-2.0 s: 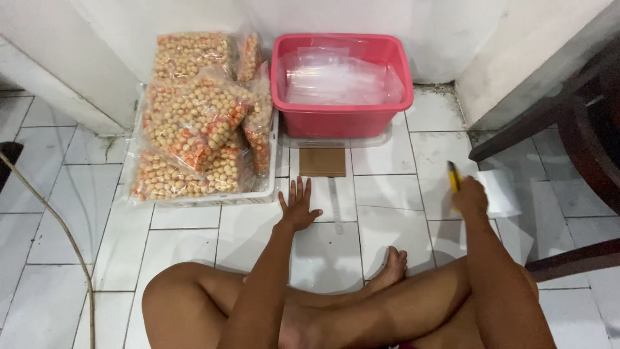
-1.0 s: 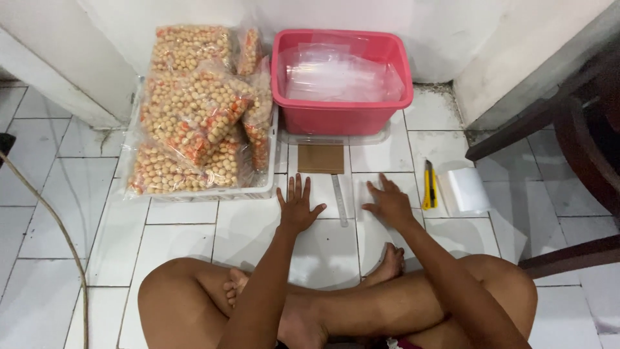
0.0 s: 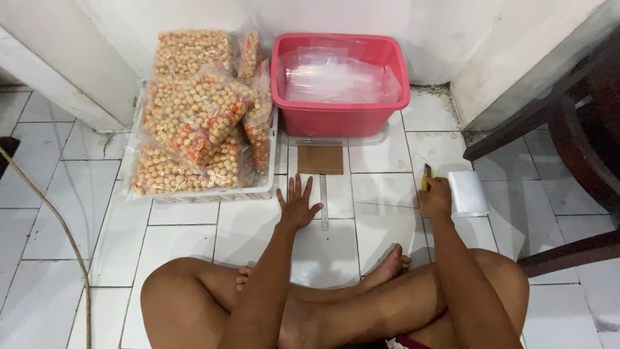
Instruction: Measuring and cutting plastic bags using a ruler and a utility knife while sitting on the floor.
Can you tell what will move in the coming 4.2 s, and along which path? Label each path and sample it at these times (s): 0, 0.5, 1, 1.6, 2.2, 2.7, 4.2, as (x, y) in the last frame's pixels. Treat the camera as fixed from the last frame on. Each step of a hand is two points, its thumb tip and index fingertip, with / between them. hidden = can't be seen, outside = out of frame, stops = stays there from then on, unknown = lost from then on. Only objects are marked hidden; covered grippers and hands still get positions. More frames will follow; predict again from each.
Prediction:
yellow utility knife: (426, 183) (434, 188) (447, 183) (481, 184) (444, 188) stops
metal ruler: (324, 202) (324, 202) (324, 202) (324, 202) (324, 202) (321, 192) (338, 200)
roll of clear plastic tubing: (468, 193) (475, 190) (488, 188) (483, 187) stops
left hand: (320, 202)/(311, 178) (318, 201)/(314, 181) (320, 201)/(314, 181) (317, 205)/(312, 183) (313, 202)/(312, 182) (310, 203)/(308, 183) (306, 204)/(303, 183)
right hand: (421, 192)/(427, 178) (430, 193)/(436, 182) (447, 185)/(456, 191) (473, 203)/(482, 200) (342, 216)/(341, 194) (328, 219)/(323, 202) (339, 220)/(337, 200)

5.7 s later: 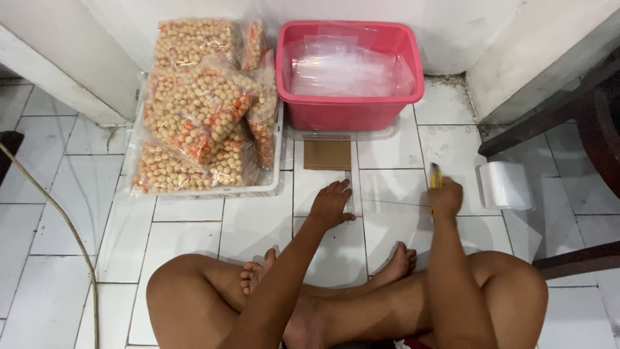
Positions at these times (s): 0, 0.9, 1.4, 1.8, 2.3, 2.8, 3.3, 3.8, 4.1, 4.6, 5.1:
yellow utility knife: (436, 181) (368, 187) (360, 185) (363, 202) (373, 209) (359, 182) (362, 216) (374, 183) (365, 177) (390, 183) (405, 183)
right hand: (433, 191)/(438, 181) (364, 193)/(365, 179) (361, 191)/(360, 179) (366, 208)/(362, 200) (373, 217)/(369, 207) (363, 188)/(359, 179) (369, 222)/(361, 215) (374, 188)/(370, 178) (365, 183)/(361, 173) (373, 195)/(393, 172) (382, 202)/(406, 175)

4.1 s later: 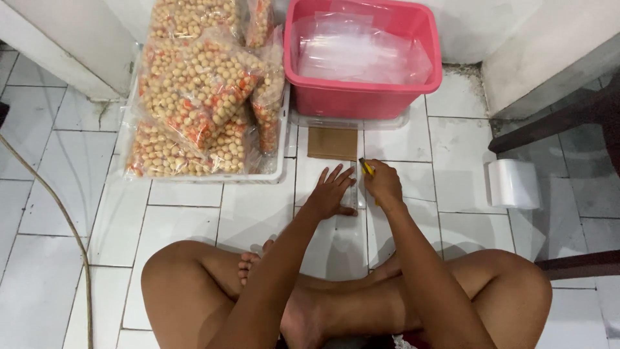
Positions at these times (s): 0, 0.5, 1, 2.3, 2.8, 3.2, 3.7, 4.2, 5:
yellow utility knife: (368, 169) (396, 176) (412, 179) (417, 177) stops
clear plastic bag piece: hidden hidden hidden (352, 172) (356, 189) (350, 173) (358, 161) (357, 164) (349, 172)
left hand: (358, 213)/(353, 183) (359, 215)/(355, 175) (354, 221)/(349, 176) (342, 183)/(342, 181) (342, 177)/(345, 177) (326, 160)/(329, 154) (336, 160)/(335, 157) (337, 168)/(334, 163) (326, 170)/(325, 169)
right hand: (369, 176)/(365, 164) (377, 189)/(399, 165) (385, 196)/(412, 169) (378, 195)/(379, 160) (366, 198)/(368, 170) (376, 173)/(379, 161) (379, 164)/(382, 164) (374, 170)/(380, 169) (373, 174)/(376, 175)

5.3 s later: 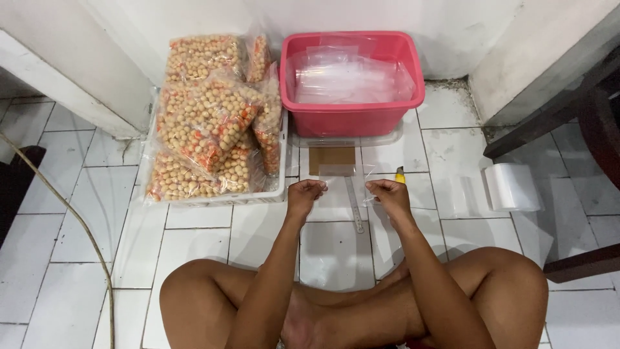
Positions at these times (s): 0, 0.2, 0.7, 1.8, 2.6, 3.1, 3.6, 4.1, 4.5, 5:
clear plastic bag piece: (346, 184) (346, 185) (347, 188) (345, 191) (357, 190) (344, 196) (341, 197) (340, 198) (348, 190) (347, 190)
left hand: (325, 185)/(324, 185) (328, 187)/(325, 186) (322, 185)/(324, 185) (320, 184)/(320, 182) (339, 205)/(336, 202) (336, 197)/(334, 190) (333, 200)/(328, 199) (337, 206)/(332, 201) (331, 193)/(337, 184) (337, 192)/(336, 187)
right hand: (368, 185)/(368, 185) (367, 186)/(368, 185) (374, 182)/(378, 181) (372, 182)/(367, 182) (380, 176)/(376, 175) (366, 181)/(355, 183) (359, 187)/(351, 191) (354, 194)/(348, 192) (365, 183)/(364, 178) (358, 195)/(361, 175)

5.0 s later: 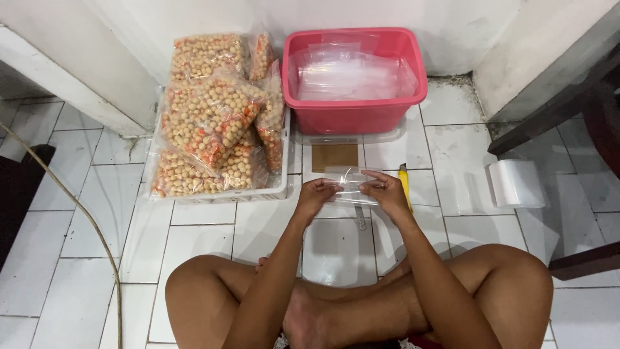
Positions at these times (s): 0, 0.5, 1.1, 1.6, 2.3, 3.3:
clear plastic bag piece: (349, 186) (351, 186) (346, 177) (352, 176) (338, 182) (345, 201)
left hand: (339, 188)/(339, 184) (341, 186)/(340, 184) (331, 183)/(333, 181) (341, 185)/(342, 183) (318, 175)/(319, 174) (338, 186)/(341, 185)
right hand: (360, 191)/(363, 171) (361, 189)/(366, 174) (357, 185)/(381, 173) (359, 187)/(361, 187) (364, 186)/(367, 185) (362, 195)/(361, 195)

